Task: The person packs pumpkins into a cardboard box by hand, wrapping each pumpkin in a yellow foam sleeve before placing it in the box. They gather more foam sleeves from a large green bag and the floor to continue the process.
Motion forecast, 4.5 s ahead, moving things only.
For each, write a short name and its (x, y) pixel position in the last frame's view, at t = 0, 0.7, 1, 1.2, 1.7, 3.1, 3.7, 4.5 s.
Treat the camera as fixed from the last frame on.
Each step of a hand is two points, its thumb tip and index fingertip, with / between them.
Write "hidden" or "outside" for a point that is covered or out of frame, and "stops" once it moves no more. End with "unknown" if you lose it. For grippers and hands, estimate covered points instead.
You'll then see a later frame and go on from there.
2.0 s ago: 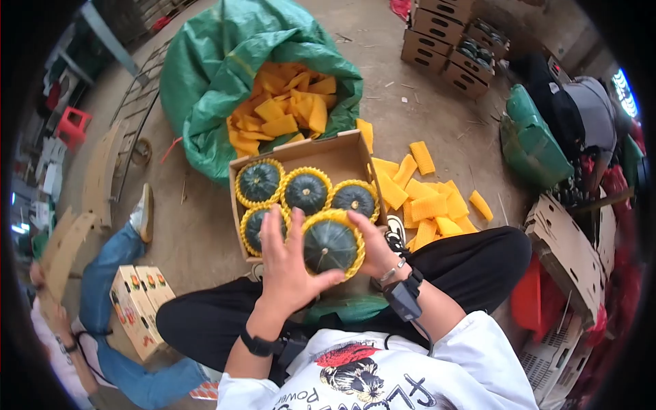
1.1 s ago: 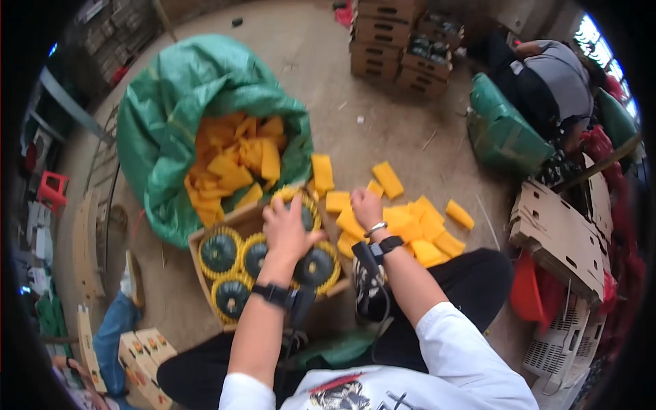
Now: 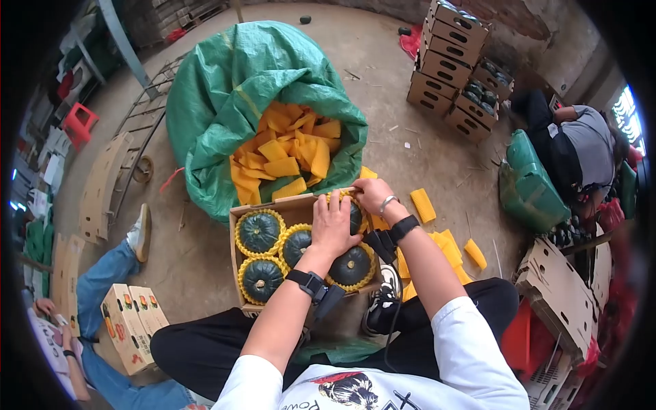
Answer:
yellow foam sleeve: hidden hidden hidden hidden (314, 321) (319, 289) (319, 284) (319, 284)
yellow foam sleeve: hidden hidden hidden hidden hidden hidden (315, 357) (299, 203)
left hand: (358, 234)/(348, 197) (360, 226)/(340, 199) (340, 227)/(332, 194) (330, 220)/(324, 192) (311, 319)/(308, 285) (313, 291)/(316, 278) (326, 345)/(331, 318) (282, 216)/(279, 194)
right hand: (357, 190)/(351, 185) (353, 190)/(352, 185) (348, 209)/(338, 200) (348, 203)/(340, 201) (312, 315)/(316, 295) (409, 244)/(407, 239) (327, 358)/(322, 343) (309, 215)/(307, 194)

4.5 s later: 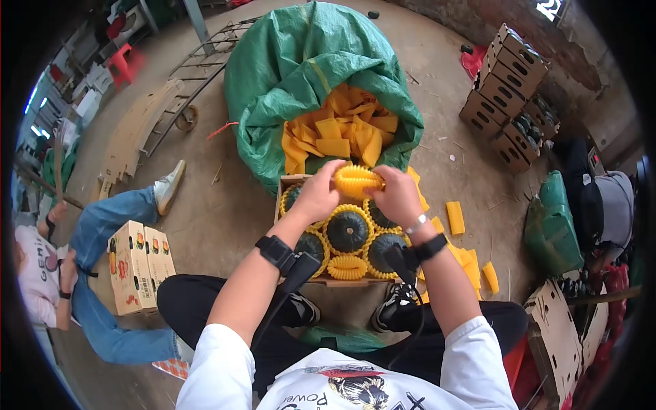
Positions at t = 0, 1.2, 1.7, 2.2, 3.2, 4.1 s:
cardboard box of sleeved pumpkins: (346, 231) (345, 229) (369, 231) (369, 236) (355, 229) (164, 274)
yellow foam sleeve: (357, 181) hidden (366, 198) stops
left hand: (341, 188)/(343, 167) (222, 201)/(218, 190) (278, 206)/(296, 217) (240, 161)/(249, 171) (260, 216)/(275, 216) (171, 325)/(179, 314)
right hand: (368, 193)/(370, 174) (330, 204)/(336, 195) (399, 226)/(392, 231) (376, 223)/(371, 228) (301, 210)/(298, 217) (193, 241)/(210, 221)

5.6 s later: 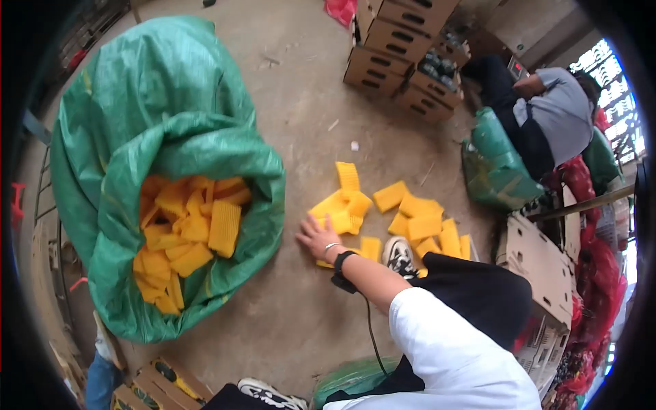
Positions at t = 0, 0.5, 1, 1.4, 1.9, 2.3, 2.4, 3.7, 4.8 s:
pile of yellow foam sleeves: (384, 220) (400, 206) (400, 206) (416, 235) (409, 146) stops
yellow foam sleeve: hidden hidden (458, 319) (458, 319) (458, 319) (456, 286) (453, 233) hidden hidden
yellow foam sleeve: hidden hidden hidden (382, 226) (371, 208) (383, 199) (383, 199) hidden hidden
large green bag of foam sleeves: (166, 179) (166, 179) (166, 179) (166, 179) (166, 179) (166, 179) (166, 179) (181, 115) (176, 126)

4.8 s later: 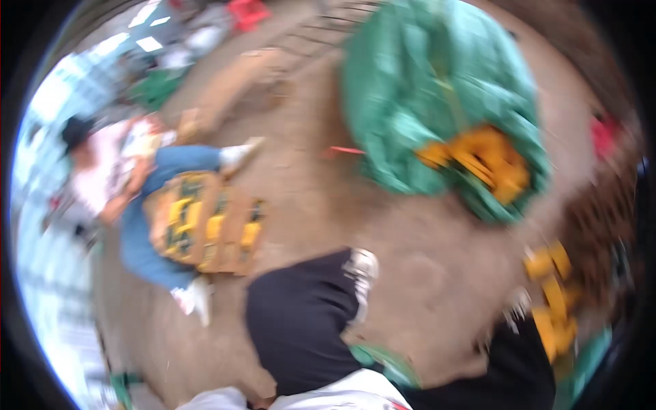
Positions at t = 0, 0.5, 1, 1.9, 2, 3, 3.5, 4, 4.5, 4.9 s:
large green bag of foam sleeves: (446, 108) (446, 108) (446, 108) (461, 106) (463, 111) (454, 132) (462, 114) (478, 104) (479, 101) (482, 96)
left hand: (267, 401)/(277, 402) (301, 394)/(307, 387) (289, 315)/(291, 306) (494, 82)/(495, 79) (510, 50)/(515, 61) (395, 85)/(392, 86) (416, 123)/(418, 130) (474, 171)/(461, 168) (452, 141)/(457, 142) (435, 150)/(441, 151)

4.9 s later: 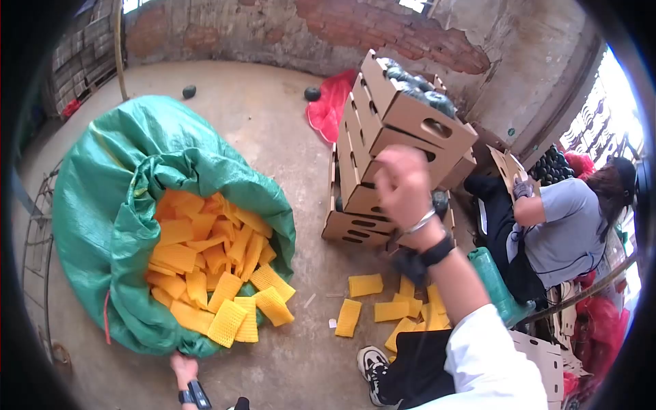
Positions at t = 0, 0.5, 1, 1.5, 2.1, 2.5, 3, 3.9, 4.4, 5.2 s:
large green bag of foam sleeves: (172, 225) (173, 243) stops
cardboard box of green pumpkins: (412, 102) (423, 106) (432, 217) (312, 370) (297, 370) (297, 370) (297, 370) (293, 366) stops
yellow foam sleeve: hidden hidden hidden hidden hidden hidden hidden (395, 316) (540, 272) outside
left hand: (178, 344)/(182, 336) outside (394, 245)/(388, 246) (315, 409)/(312, 401) (327, 398)/(334, 399) outside/(221, 407) outside (310, 400)/(308, 401) (320, 405)/(309, 401) outside
right hand: (382, 175)/(381, 163) (423, 124)/(432, 127) (481, 322)/(490, 322) (445, 363)/(438, 359) outside (535, 377)/(534, 374) (525, 343)/(524, 342) (391, 325)/(390, 320) (536, 245)/(528, 236) outside

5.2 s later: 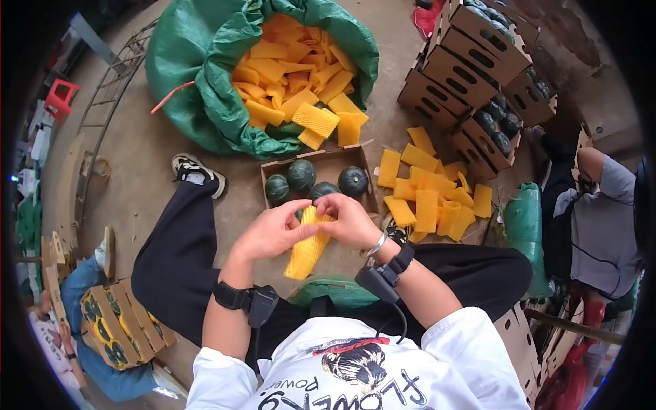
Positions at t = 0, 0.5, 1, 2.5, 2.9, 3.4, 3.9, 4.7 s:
yellow foam sleeve: (309, 243) (337, 209) (285, 210) (331, 185) (336, 199) (345, 167) (346, 183) (346, 183)
dark green pumpkin: (353, 181) (353, 181) (350, 181) (332, 202) (342, 209) (346, 160) (347, 175) (347, 175)
yellow foam sleeve: (388, 168) (388, 168) (388, 168) (388, 168) (388, 168) (388, 167) (375, 184) (321, 242)
left hand: (312, 227)/(311, 205) (320, 213)/(322, 208) (294, 195)/(295, 188) (333, 204)/(327, 181) (343, 205)/(332, 185) (359, 178)/(355, 151) (351, 171)/(338, 145) (310, 231)/(308, 225)
right hand: (313, 233)/(316, 223) (338, 181)/(330, 182) (347, 182)/(342, 169) (356, 181)/(354, 185) (362, 181)/(348, 175) (386, 158)/(383, 158) (384, 167)/(384, 155) (333, 232)/(335, 227)

